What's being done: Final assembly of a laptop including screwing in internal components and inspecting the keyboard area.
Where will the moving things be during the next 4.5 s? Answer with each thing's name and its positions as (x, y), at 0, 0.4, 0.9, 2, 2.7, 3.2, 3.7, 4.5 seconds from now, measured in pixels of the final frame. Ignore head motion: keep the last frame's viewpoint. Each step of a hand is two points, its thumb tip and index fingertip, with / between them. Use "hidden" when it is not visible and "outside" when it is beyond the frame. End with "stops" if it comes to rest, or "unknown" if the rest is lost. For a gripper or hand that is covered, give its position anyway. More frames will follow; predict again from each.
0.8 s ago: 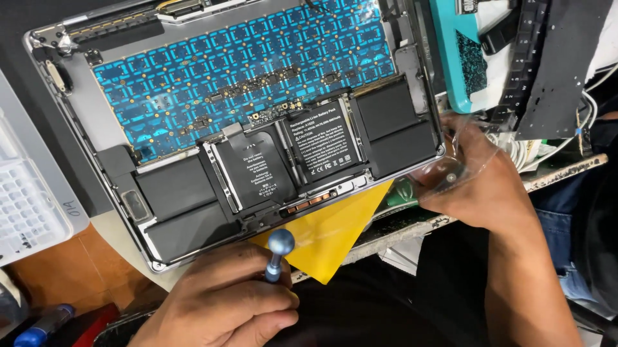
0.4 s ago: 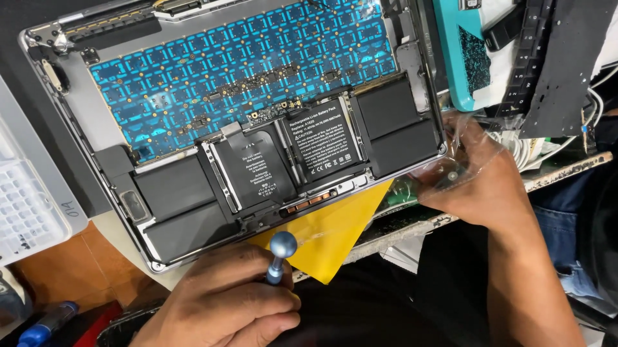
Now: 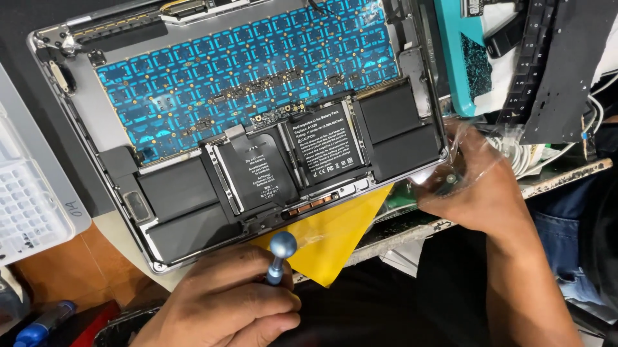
blue metal precision screwdriver: (279, 257) (283, 255) (280, 254) (275, 259) (273, 261) (245, 253) (267, 247) hidden
clear plastic film: (441, 174) (445, 176) (445, 178) (423, 184) (427, 197) (416, 196) (333, 254) (325, 248)
left hand: (291, 322)/(297, 302) (294, 319)/(299, 299) (292, 321)/(297, 299) (287, 326)/(293, 303) (276, 328)/(285, 309) (261, 320)/(266, 299) (235, 341)/(251, 308) (101, 321)/(131, 296)
right hand: (420, 195)/(438, 119) (436, 189)/(440, 143) (450, 181)/(447, 141) (399, 181)/(452, 133) (443, 193)/(456, 180) (536, 206)/(544, 204) (407, 243)/(391, 189) (501, 233)/(472, 201)

